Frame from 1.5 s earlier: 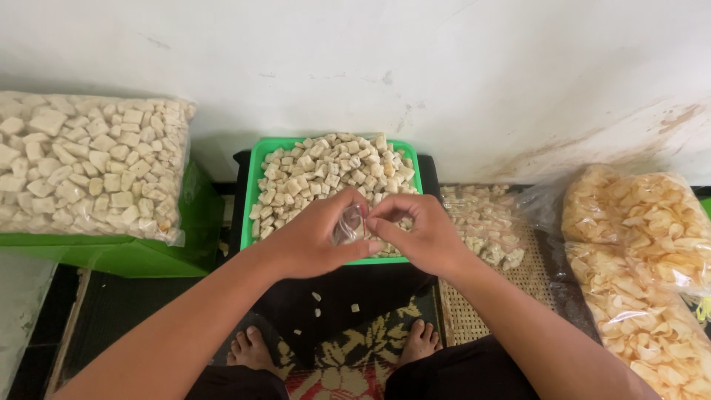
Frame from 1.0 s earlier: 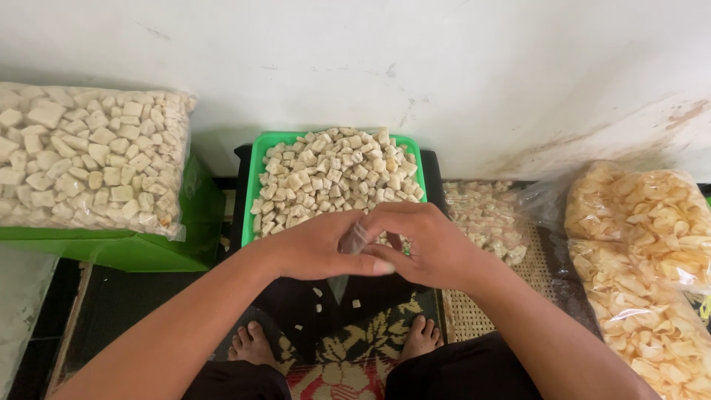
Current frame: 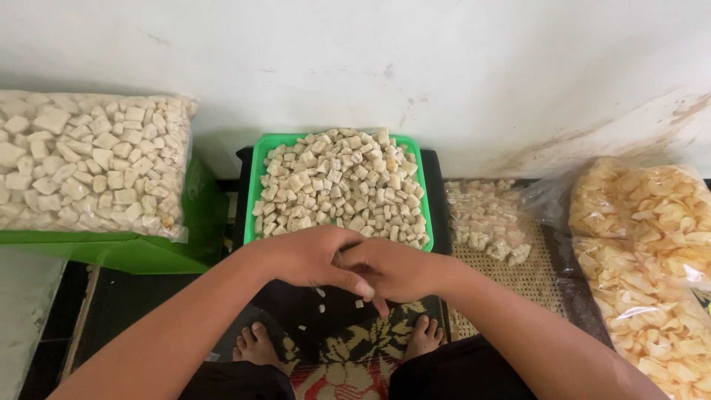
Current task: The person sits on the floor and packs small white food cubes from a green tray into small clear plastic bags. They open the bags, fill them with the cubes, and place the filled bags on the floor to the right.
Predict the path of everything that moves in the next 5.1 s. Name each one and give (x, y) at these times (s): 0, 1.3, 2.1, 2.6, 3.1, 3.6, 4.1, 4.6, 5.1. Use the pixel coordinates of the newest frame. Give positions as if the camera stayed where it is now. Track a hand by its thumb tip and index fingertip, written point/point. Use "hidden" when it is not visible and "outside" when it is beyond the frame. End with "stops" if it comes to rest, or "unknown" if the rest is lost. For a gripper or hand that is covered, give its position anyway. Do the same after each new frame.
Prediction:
small clear plastic zip bag: hidden (298, 194) (292, 192) (300, 201) (308, 208) (315, 212) (306, 203) stops
long white food piece: hidden hidden hidden hidden (333, 180) (331, 198) hidden hidden hidden
left hand: (376, 291)/(369, 268) (328, 214)/(316, 190) (324, 214)/(311, 190) (329, 229)/(314, 201) (334, 241)/(324, 206) (336, 244)/(327, 213) (331, 235)/(316, 205) stops
right hand: (354, 282)/(346, 291) (370, 203)/(362, 192) (366, 215)/(358, 201) (363, 217)/(367, 206) (352, 182)/(342, 177) (350, 194)/(344, 194) (378, 200)/(371, 191) (371, 227)/(366, 223) (355, 213)/(347, 198)

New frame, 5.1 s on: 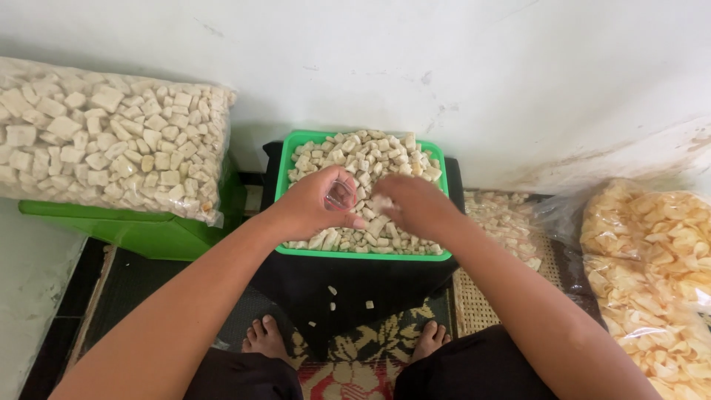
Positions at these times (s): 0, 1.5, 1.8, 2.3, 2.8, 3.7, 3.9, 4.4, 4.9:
small clear plastic zip bag: (340, 194) (343, 196) (350, 206) (351, 215) (331, 189) (341, 201) (350, 208) (351, 215) (355, 210)
white food cube: hidden hidden hidden hidden hidden (371, 178) (354, 202) hidden hidden
left hand: (363, 226)/(352, 197) (368, 223)/(358, 199) (375, 236)/(365, 209) (381, 243)/(372, 217) (359, 212)/(350, 189) (365, 230)/(356, 203) (379, 235)/(375, 209) (365, 185)/(376, 197) (376, 200)/(383, 212)
right hand: (383, 211)/(375, 197) (377, 211)/(375, 202) (378, 206)/(374, 199) (387, 214)/(354, 224) (367, 233)/(362, 238) (368, 188)/(366, 174) (353, 212)/(350, 195) (368, 207)/(360, 199) (358, 202)/(362, 191)

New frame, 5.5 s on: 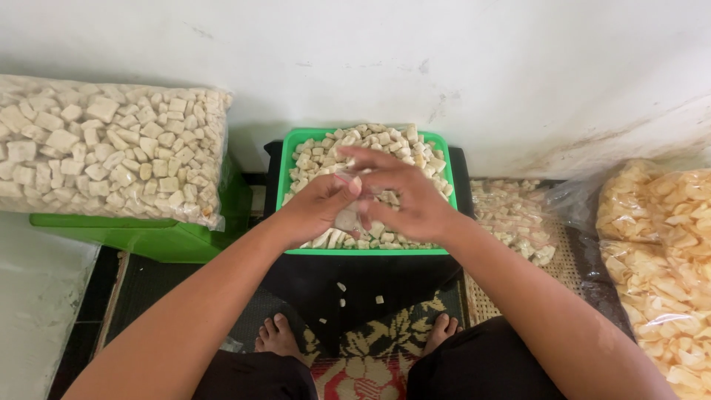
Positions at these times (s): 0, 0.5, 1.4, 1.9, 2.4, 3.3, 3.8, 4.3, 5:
small clear plastic zip bag: (350, 209) (311, 163) (317, 169) (331, 191) (346, 211) (349, 225) (355, 218) (350, 220) (342, 226)
left hand: (366, 179)/(373, 199) (340, 160)/(328, 148) (346, 180)/(335, 158) (338, 161)/(352, 164) (355, 178)/(375, 203) (366, 188)/(376, 223) (372, 188)/(385, 217) (372, 181)/(376, 214) (360, 181)/(352, 227)
right hand: (359, 197)/(343, 187) (364, 227)/(356, 222) (360, 235)/(359, 231) (363, 234)/(362, 234) (373, 183)/(361, 176) (358, 218)/(353, 214) (363, 210)/(363, 208) (357, 209)/(353, 202) (354, 232)/(359, 229)

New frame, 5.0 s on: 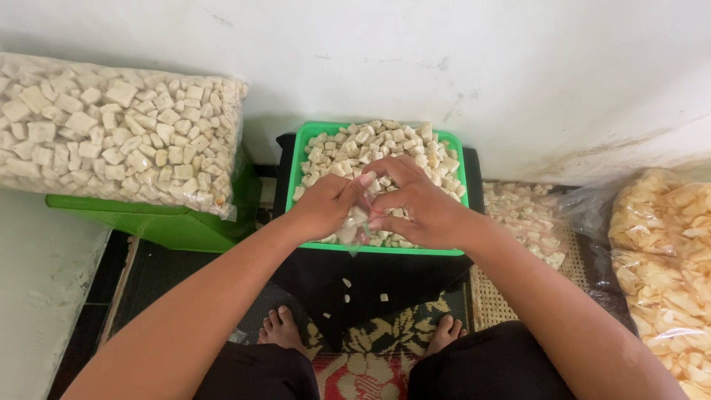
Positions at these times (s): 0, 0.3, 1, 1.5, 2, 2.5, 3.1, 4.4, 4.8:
small clear plastic zip bag: (354, 219) (354, 215) (360, 205) (335, 178) (350, 193) (359, 199) (367, 207) stops
white food cube: hidden hidden hidden hidden hidden (384, 165) (378, 183) hidden hidden
left hand: (374, 175)/(364, 221) (381, 170)/(361, 221) (379, 189)/(385, 194) (355, 163)/(357, 170) (356, 153)/(368, 178) (369, 165)/(370, 198) (387, 186)/(384, 207) (381, 185)/(385, 201) (382, 182)/(383, 196)
right hand: (366, 226)/(371, 223) (361, 232)/(364, 232) (378, 185)/(375, 176) (370, 236)/(365, 227) (366, 226)/(372, 217) (389, 173)/(390, 158) (386, 183)/(388, 176) (383, 199)/(379, 195) (375, 220)/(382, 207)

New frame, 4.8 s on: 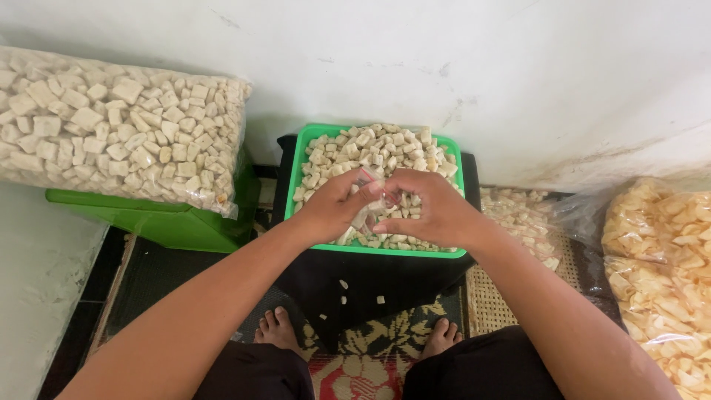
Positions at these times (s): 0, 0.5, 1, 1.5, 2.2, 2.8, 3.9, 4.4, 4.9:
small clear plastic zip bag: (368, 204) (372, 204) (369, 208) (366, 212) (363, 202) (348, 196) (350, 196) (357, 197) (352, 198)
left hand: (381, 183)/(381, 196) (378, 180)/(385, 204) (378, 180)/(383, 201) (371, 175)/(377, 191) (365, 164)/(386, 189) (330, 151)/(369, 201) (335, 154)/(369, 201) (344, 154)/(372, 211) (339, 156)/(371, 203)
right hand: (374, 219)/(380, 207) (383, 201)/(384, 203) (383, 201)/(380, 206) (375, 219)/(375, 217) (382, 198)/(375, 206) (394, 197)/(388, 194) (375, 237)/(371, 239) (383, 235)/(368, 228) (371, 230)/(369, 230)

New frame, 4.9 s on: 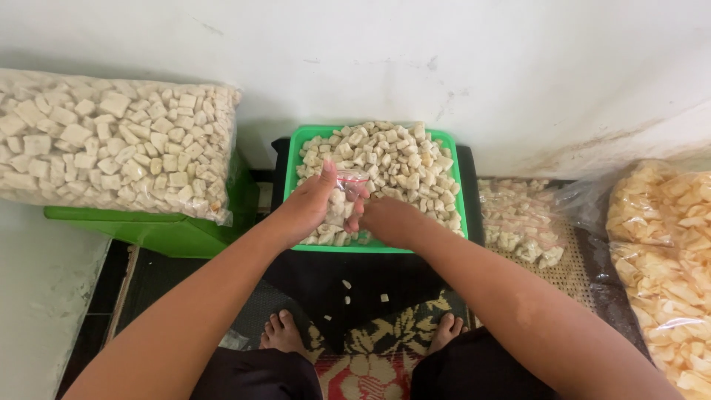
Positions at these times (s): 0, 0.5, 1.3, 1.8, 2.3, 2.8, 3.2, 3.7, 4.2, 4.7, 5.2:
small clear plastic zip bag: (345, 199) (353, 204) (362, 216) (363, 214) (356, 213) (357, 211) (360, 212) stops
white food cube: hidden (389, 167) (370, 188) (371, 188) hidden hidden hidden hidden hidden hidden hidden
left hand: (330, 157)/(366, 203) (344, 161)/(366, 219) (365, 180)/(378, 225) (367, 173)/(380, 228) (359, 168)/(382, 209) (352, 167)/(377, 202) (353, 166)/(383, 209) (349, 160)/(389, 200) (357, 167)/(382, 214) (371, 156)/(378, 202) (357, 159)/(396, 193)
right hand: (370, 230)/(368, 229) (386, 185)/(384, 163) (380, 197)/(367, 186) (373, 201)/(367, 195) (375, 199)/(366, 191) (380, 197)/(369, 200) (381, 179)/(381, 167) (376, 188)/(362, 183) (366, 197)/(365, 189) (364, 190)/(362, 181) (357, 203)/(358, 198)

